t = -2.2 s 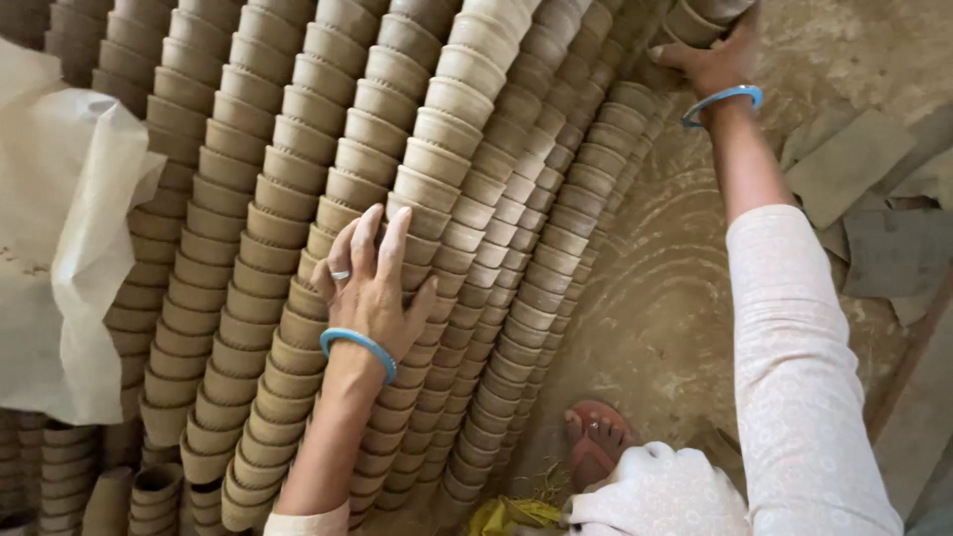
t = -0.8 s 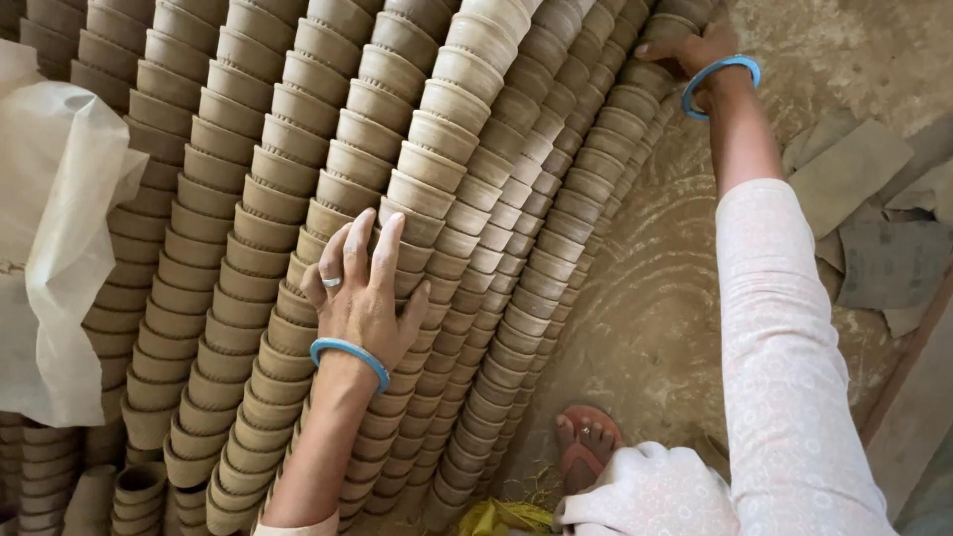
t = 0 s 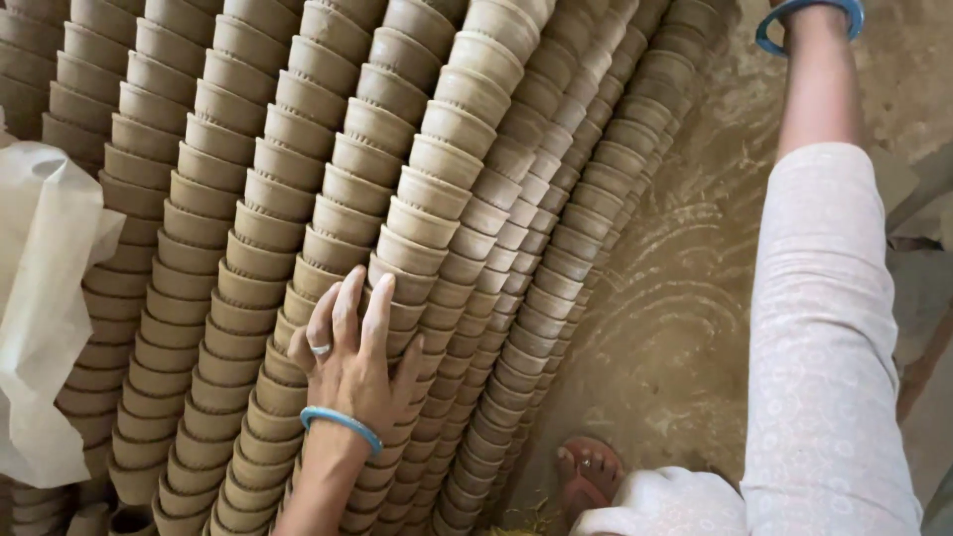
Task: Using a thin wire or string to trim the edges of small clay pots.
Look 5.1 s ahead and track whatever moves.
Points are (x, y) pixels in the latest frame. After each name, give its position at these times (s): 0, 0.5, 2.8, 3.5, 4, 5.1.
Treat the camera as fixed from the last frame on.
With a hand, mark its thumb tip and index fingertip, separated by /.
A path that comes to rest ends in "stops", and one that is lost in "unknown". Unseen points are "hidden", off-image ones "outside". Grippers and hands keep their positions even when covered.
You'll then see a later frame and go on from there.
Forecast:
left hand: (418, 341)/(383, 276) (417, 341)/(380, 272) outside outside outside/(623, 507) (500, 521)/(489, 498)

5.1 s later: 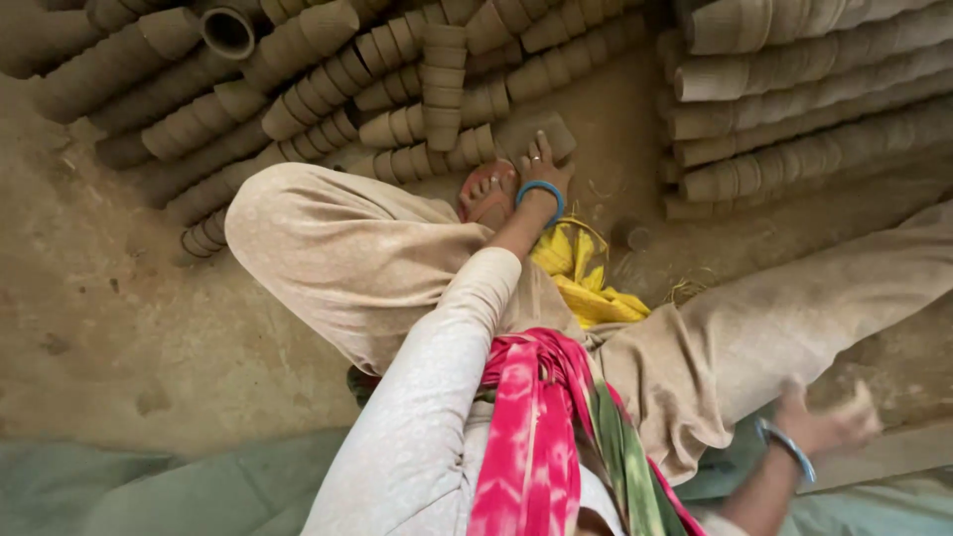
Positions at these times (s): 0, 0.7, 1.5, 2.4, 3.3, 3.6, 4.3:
piece of sandpaper: (539, 138) (548, 138) (598, 256) (612, 252) (630, 248) (632, 259) (649, 156)
short stack of clay cups: (444, 86) (444, 86) (444, 86) (503, 61) (546, 113) stops
small clay cup: hidden hidden hidden (501, 30) (554, 106) (559, 105) (621, 163)
left hand: (563, 175)/(573, 157) (589, 148)/(562, 117) (560, 110)/(535, 65) (533, 100)/(463, 21) (574, 129)/(544, 77) (571, 101)/(558, 64) (620, 136)/(642, 138)
right hand: (782, 379)/(835, 383) (758, 368)/(748, 384) (597, 253)/(640, 215) (616, 250)/(657, 217) (633, 242)/(667, 208) (662, 238)/(683, 214) (647, 147)/(685, 114)

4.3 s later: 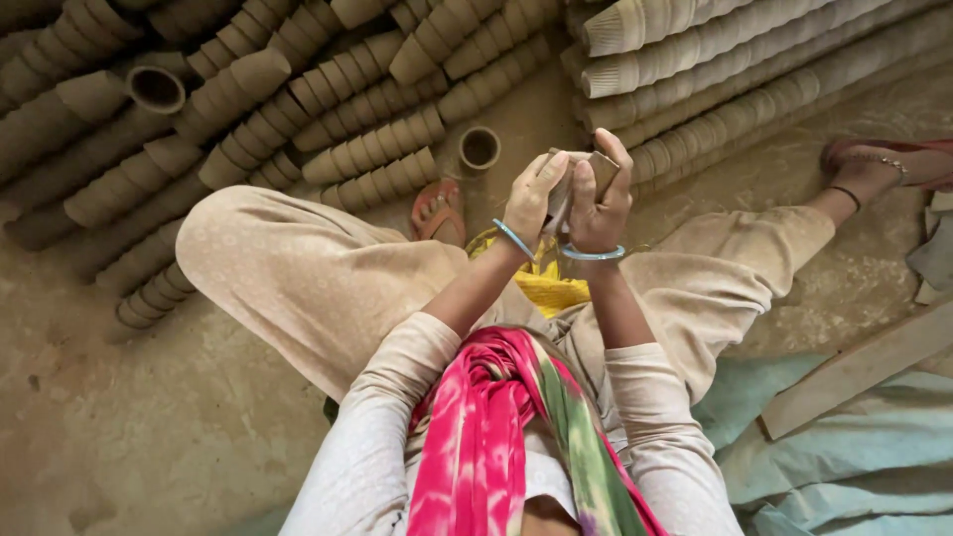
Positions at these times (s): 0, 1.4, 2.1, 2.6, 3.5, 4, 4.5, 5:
piece of sandpaper: (594, 173) (595, 193) (593, 190) (578, 200) (582, 179) (595, 171) (606, 166) (614, 144)
small clay cup: (563, 182) (571, 184) (573, 205) (559, 196) (562, 173) (575, 164) (582, 167) (588, 100)
left hand: (557, 158)/(576, 157) (577, 201)/(576, 196) (572, 213)/(570, 213) (560, 207)/(558, 208) (563, 192)/(563, 191) (579, 185)/(578, 179) (586, 187)/(586, 179) (594, 139)/(593, 130)
right hand: (584, 164)/(610, 130) (601, 216)/(604, 179) (595, 206)/(590, 172) (579, 207)/(574, 172) (572, 200)/(577, 179) (595, 196)/(601, 151) (611, 196)/(611, 135) (620, 175)/(634, 113)

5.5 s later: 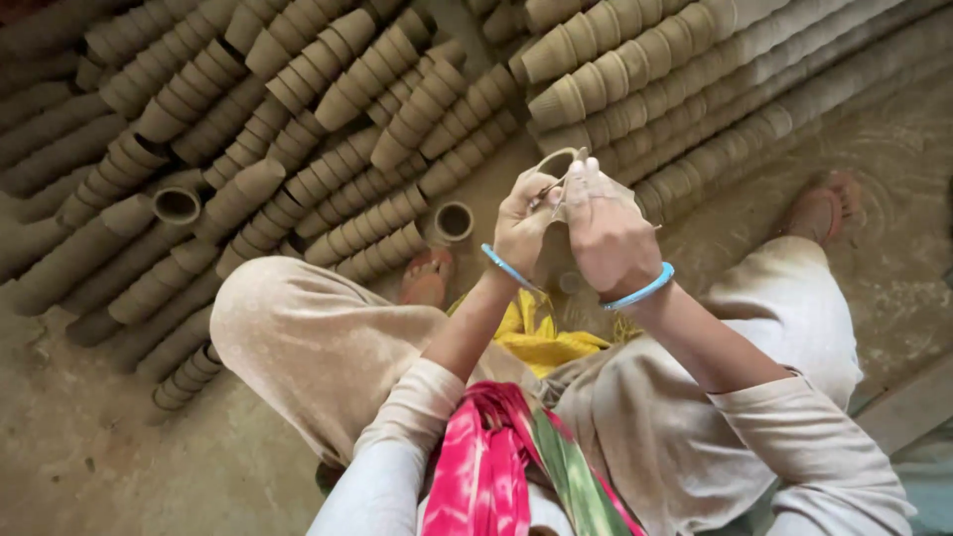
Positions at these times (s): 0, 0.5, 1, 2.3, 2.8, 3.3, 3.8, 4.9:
piece of sandpaper: (610, 194) (605, 216) (607, 208) (585, 198) (560, 291) (581, 236) (583, 201) (612, 207)
small clay cup: (558, 177) (544, 187) (554, 196) (546, 217) (554, 231) (563, 245) (568, 260) (541, 229)
left hand: (562, 208)/(559, 205) (545, 204)/(546, 201) (557, 224)/(557, 215) (518, 183)/(554, 191) (583, 277)/(591, 264) (552, 217)/(555, 228) (559, 227)/(563, 243) (529, 213)/(537, 206)
right hand: (581, 210)/(580, 162) (570, 225)/(572, 180) (590, 220)/(594, 172) (576, 240)/(569, 186) (537, 323)/(525, 273) (564, 232)/(576, 180) (579, 175)/(568, 159) (588, 206)/(607, 159)

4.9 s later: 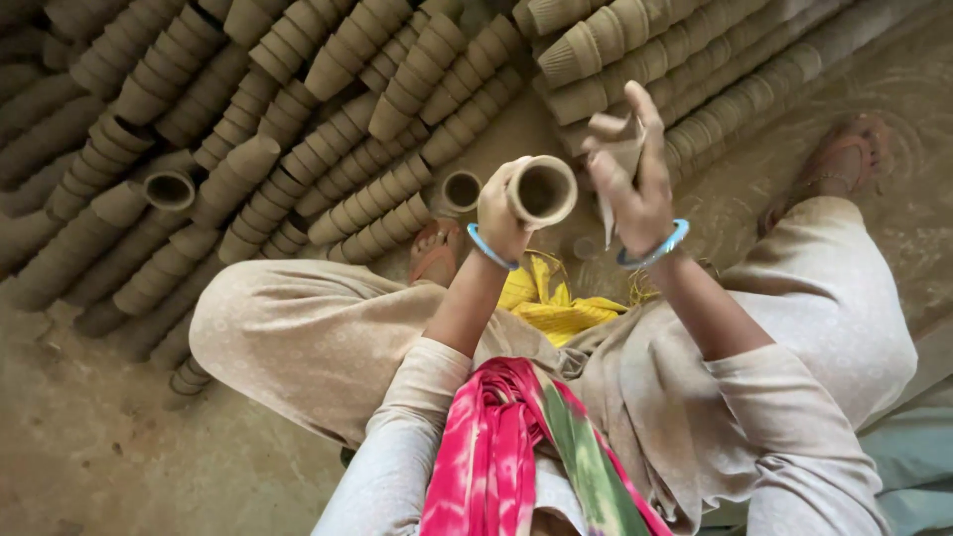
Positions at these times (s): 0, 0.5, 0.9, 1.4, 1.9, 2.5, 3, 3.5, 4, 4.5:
piece of sandpaper: (618, 167) (582, 206) (554, 235) (563, 209) (581, 205) (592, 181) (564, 219) (576, 206) (560, 227) (594, 203)
small clay cup: (542, 191) (558, 214) (558, 217) (559, 222) (560, 226) (565, 236) (558, 231) (551, 226) (555, 229) (560, 233)
left hand: (528, 174)/(536, 165) (545, 167)/(549, 189) (572, 219)/(571, 210) (536, 179)/(542, 194) (549, 185)/(555, 195) (556, 201)/(573, 206) (550, 195)/(564, 212) (541, 188)/(545, 205) (562, 204)/(564, 217) (547, 192)/(576, 214)
right hand: (590, 167)/(612, 109) (557, 189)/(577, 132) (528, 242)/(529, 191) (550, 199)/(562, 142) (572, 175)/(566, 148) (576, 157)/(589, 126) (539, 212)/(566, 143) (555, 197)/(563, 152) (534, 219)/(549, 163) (591, 170)/(603, 154)

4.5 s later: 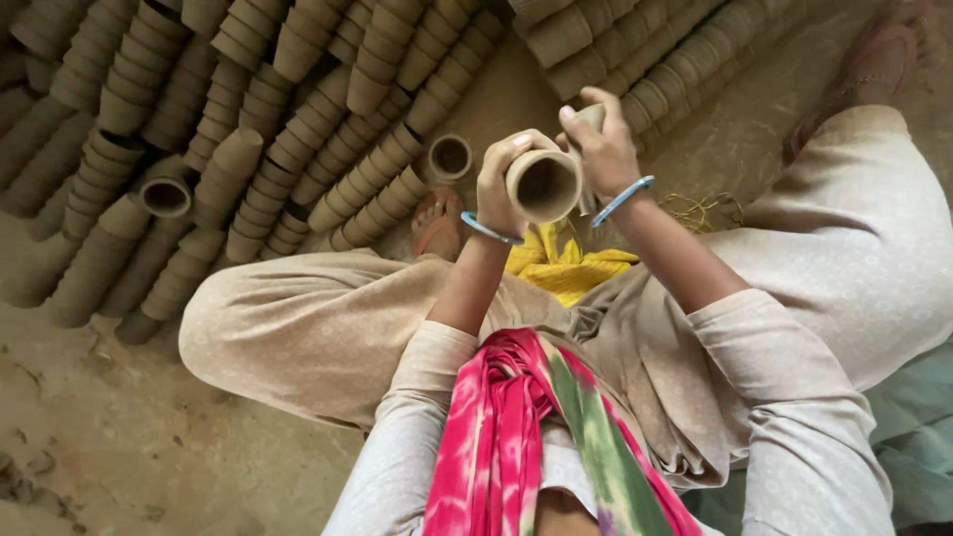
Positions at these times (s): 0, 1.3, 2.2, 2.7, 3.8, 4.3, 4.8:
piece of sandpaper: (585, 143) (686, 70) (576, 140) (572, 153) (521, 190) (567, 148) (544, 182)
small clay cup: (543, 185) (575, 198) hidden hidden hidden hidden hidden
small clay cup: hidden hidden (521, 144) (548, 180) hidden (545, 183) (545, 173)
left hand: (524, 142)/(560, 161) (506, 164)/(478, 97) (487, 142)/(520, 123) (525, 141)/(537, 146) (556, 162)/(566, 162) (511, 145)/(540, 161) (520, 138)/(534, 156)
right hand: (575, 106)/(589, 84) (664, 32)/outside (549, 131)/(573, 58) (550, 131)/(538, 101) (502, 183)/(507, 119) (581, 115)/(539, 114) (529, 190)/(561, 100)

